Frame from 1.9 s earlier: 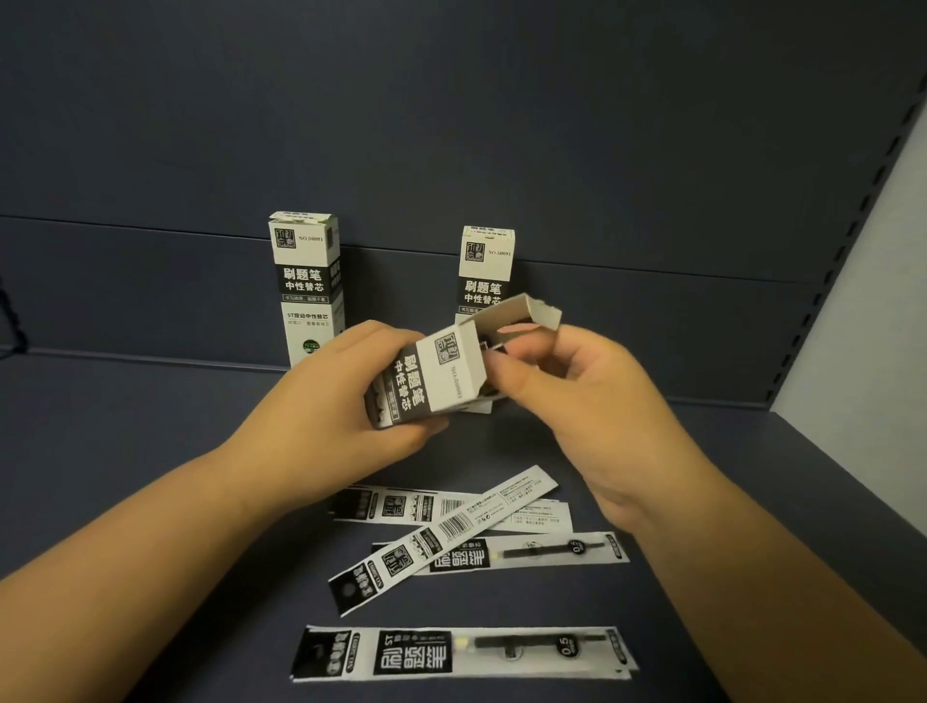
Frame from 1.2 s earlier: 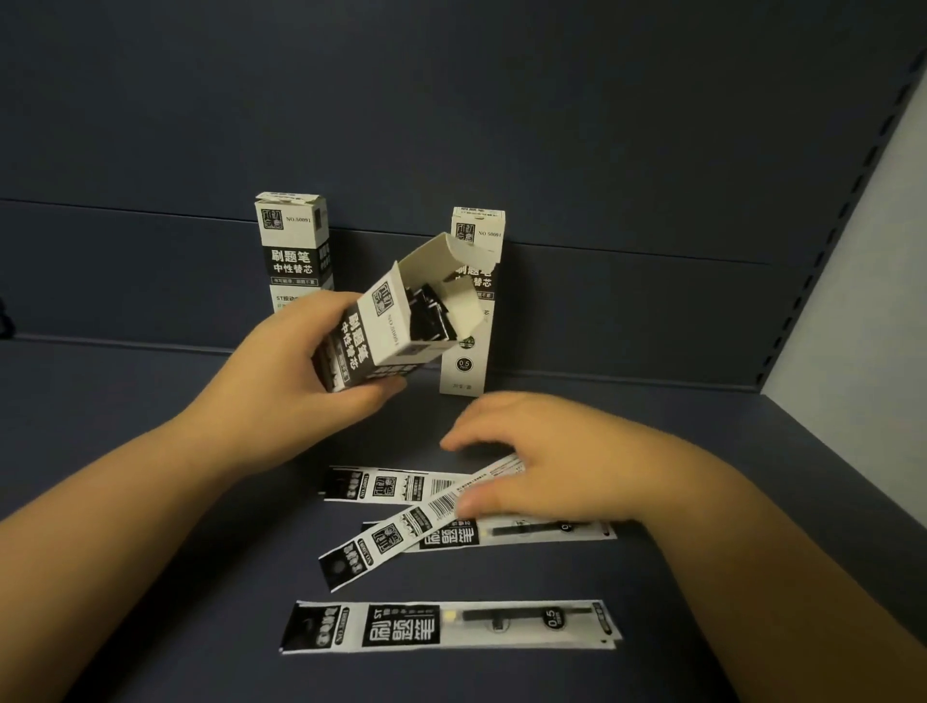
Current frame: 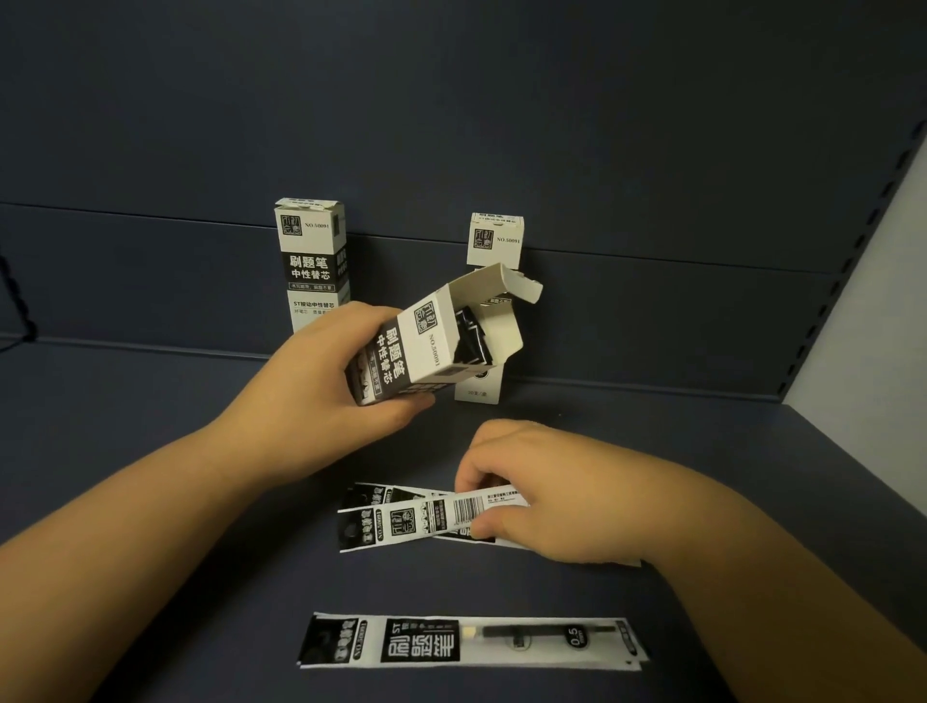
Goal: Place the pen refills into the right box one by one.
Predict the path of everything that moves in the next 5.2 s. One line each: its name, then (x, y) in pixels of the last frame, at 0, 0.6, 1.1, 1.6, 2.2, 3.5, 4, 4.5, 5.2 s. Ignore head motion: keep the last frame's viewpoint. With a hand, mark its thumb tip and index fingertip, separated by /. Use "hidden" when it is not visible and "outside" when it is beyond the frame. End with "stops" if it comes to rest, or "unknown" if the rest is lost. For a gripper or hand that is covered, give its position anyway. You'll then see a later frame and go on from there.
black and white pen refill box: (420, 345) (411, 340) (408, 338) (402, 332) (404, 331) (414, 355) (430, 361) stops
pair of pen refills in sleeves: (471, 517) (472, 519) (473, 512) (505, 373) (545, 355) (602, 298) (559, 312) (512, 308) (496, 329)
left hand: (429, 406)/(428, 329) (425, 398)/(421, 324) (424, 396)/(419, 322) (427, 388)/(414, 320) (417, 393)/(414, 318) (431, 412)/(434, 338) (452, 415)/(452, 347) (449, 415)/(450, 352) (449, 412)/(442, 333)
right hand: (461, 523)/(447, 506) (461, 530)/(447, 515) (466, 523)/(439, 505) (498, 409)/(477, 394) (537, 358)/(516, 343) (561, 292)/(550, 291) (495, 323)/(489, 306) (494, 313)/(491, 303) (487, 351)/(497, 353)

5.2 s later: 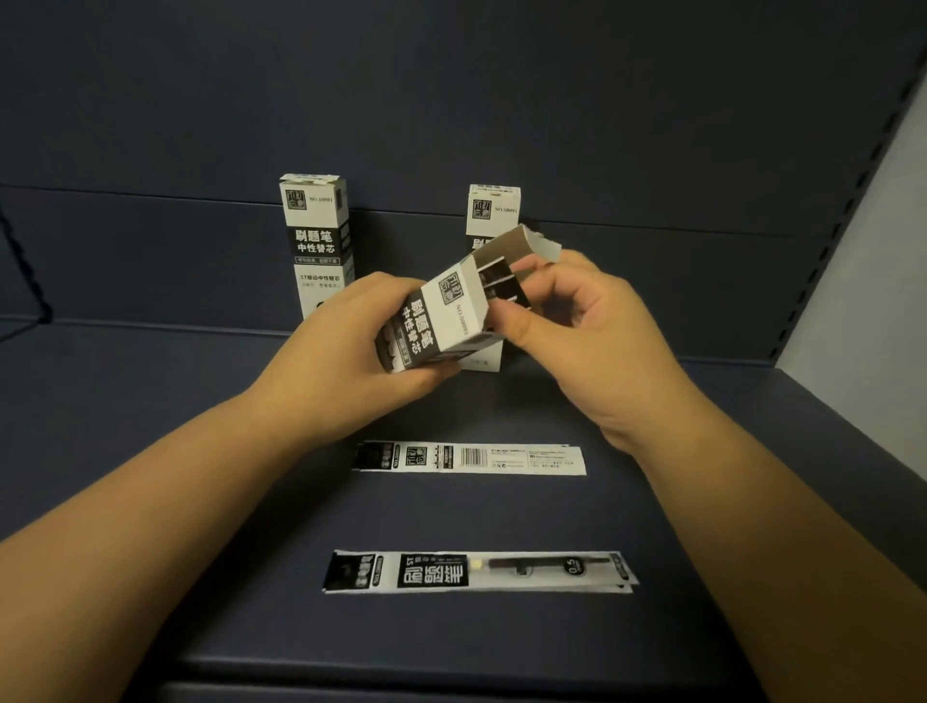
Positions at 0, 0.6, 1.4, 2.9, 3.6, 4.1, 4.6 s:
black and white pen refill box: (437, 319) (423, 314) (418, 316) (387, 293) (388, 293) (398, 297) (406, 308)
pair of pen refills in sleeves: (495, 287) (470, 279) hidden hidden hidden hidden hidden
pair of pen refills in sleeves: (469, 458) (469, 458) (476, 461) (523, 354) (535, 320) (616, 236) (670, 207)
left hand: (453, 372)/(444, 299) (442, 367)/(429, 293) (434, 372)/(425, 294) (414, 347)/(401, 278) (416, 345)/(405, 275) (424, 352)/(416, 282) (427, 369)/(429, 283)
right hand: (487, 312)/(497, 314) (536, 302)/(528, 308) (480, 470)/(477, 456) (526, 397)/(510, 376) (535, 343)/(505, 327) (594, 230)/(581, 224) (595, 214)/(600, 210)

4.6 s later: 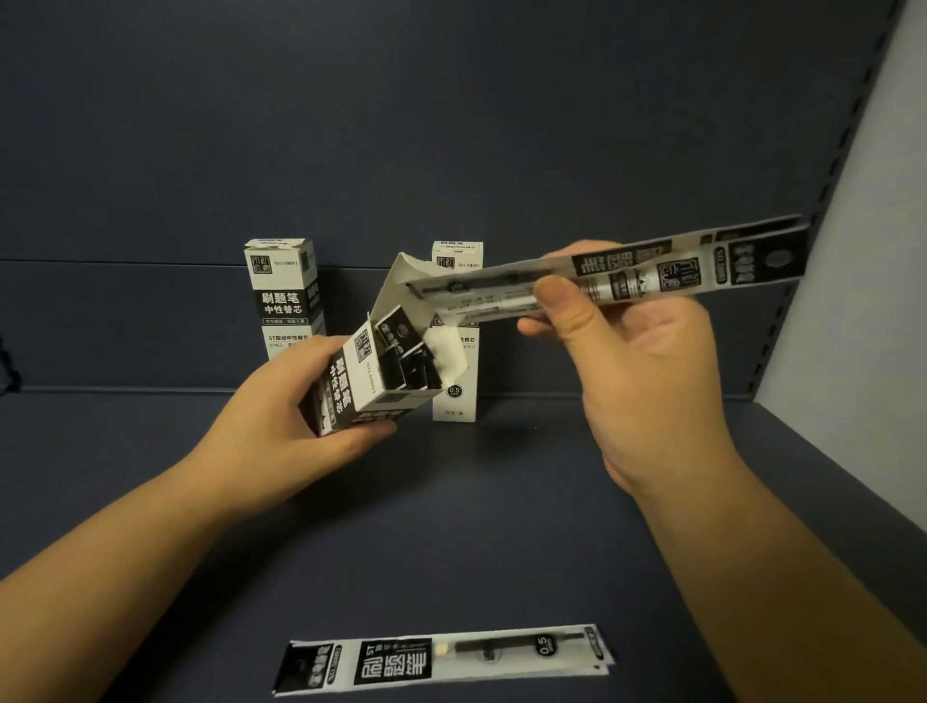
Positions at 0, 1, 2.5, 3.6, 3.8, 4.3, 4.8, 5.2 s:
black and white pen refill box: (365, 374) (396, 401) (405, 408) (407, 405) (401, 401) (378, 375) stops
pair of pen refills in sleeves: (608, 275) (489, 347) hidden hidden hidden hidden hidden hidden
pair of pen refills in sleeves: (443, 659) (443, 659) (443, 659) (443, 659) (443, 659) (443, 659) (443, 659) (458, 582)
left hand: (388, 436)/(388, 347) (411, 458)/(414, 383) (430, 455)/(431, 387) (429, 454)/(428, 382) (425, 454)/(426, 378) (397, 437)/(394, 348) stops
right hand: (539, 282)/(541, 280) (461, 354)/(463, 344) (420, 403)/(406, 395) (452, 381)/(424, 368) (449, 380)/(427, 367) (503, 352)/(509, 346) (463, 691)/(446, 600) (456, 608)/(471, 591)

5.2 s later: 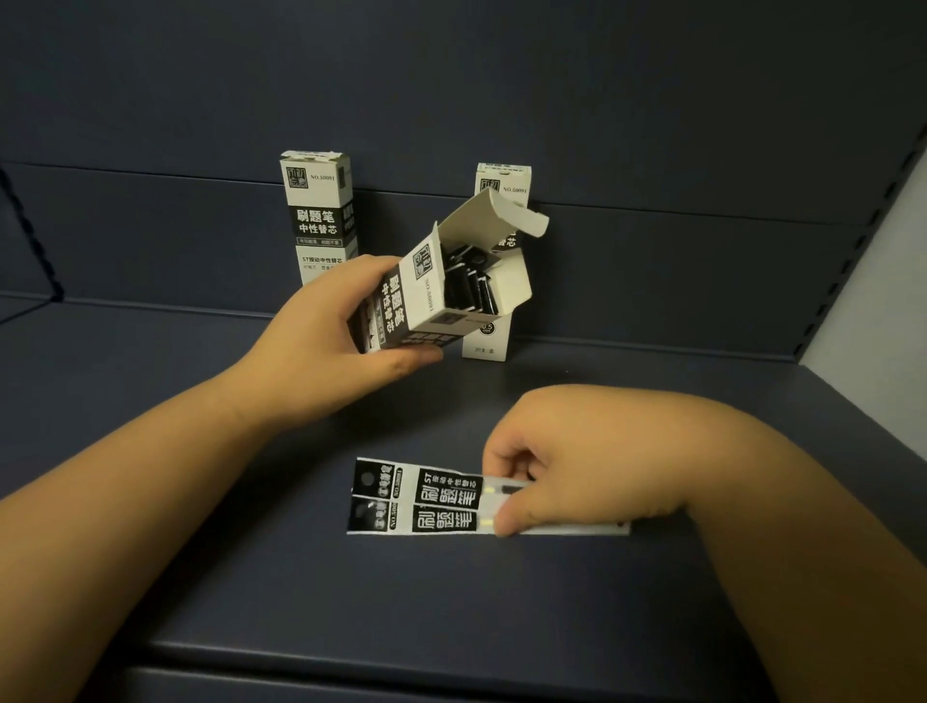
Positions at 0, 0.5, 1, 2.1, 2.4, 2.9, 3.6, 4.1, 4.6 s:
black and white pen refill box: (420, 294) (401, 274) (403, 277) (444, 315) (443, 306) (449, 311) (477, 342) (486, 335) (463, 288)
pair of pen refills in sleeves: (488, 502) (518, 320) (578, 249) (586, 242) (552, 244) (544, 262) hidden hidden hidden
left hand: (437, 355)/(431, 268) (426, 339)/(417, 254) (424, 335)/(420, 254) (463, 369)/(464, 291) (459, 360)/(457, 280) (463, 366)/(461, 288) (477, 386)/(483, 314) (492, 384)/(487, 314) (480, 351)/(469, 262)
right hand: (484, 526)/(500, 511) (496, 371)/(480, 354) (546, 269)/(535, 270) (509, 274)/(515, 231) (538, 241)/(536, 228) (509, 287)/(511, 251) (492, 333)/(485, 339) (506, 336)/(501, 318) (567, 225)/(576, 209)

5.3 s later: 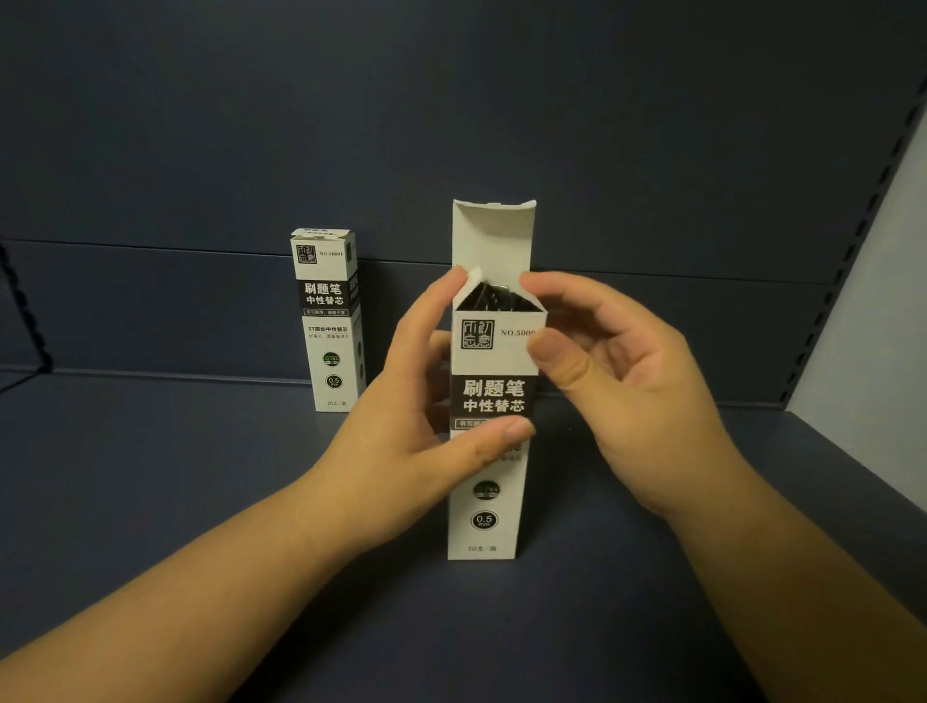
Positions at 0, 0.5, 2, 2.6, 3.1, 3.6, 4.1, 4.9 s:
black and white pen refill box: (488, 423) (492, 422) (491, 420) (510, 399) (611, 345) (655, 339) stops
left hand: (517, 429)/(465, 267) (521, 402)/(500, 276) (543, 424)/(488, 241) (522, 460)/(509, 373) (493, 458)/(501, 408) (495, 466)/(510, 401) (498, 478)/(511, 414) (500, 496)/(494, 433)
right hand: (536, 335)/(521, 279) (536, 319)/(562, 256) (546, 303)/(509, 284) (494, 446)/(488, 361) (610, 377)/(600, 339) (655, 361)/(641, 338) (657, 391)/(642, 363) (621, 469)/(637, 422)

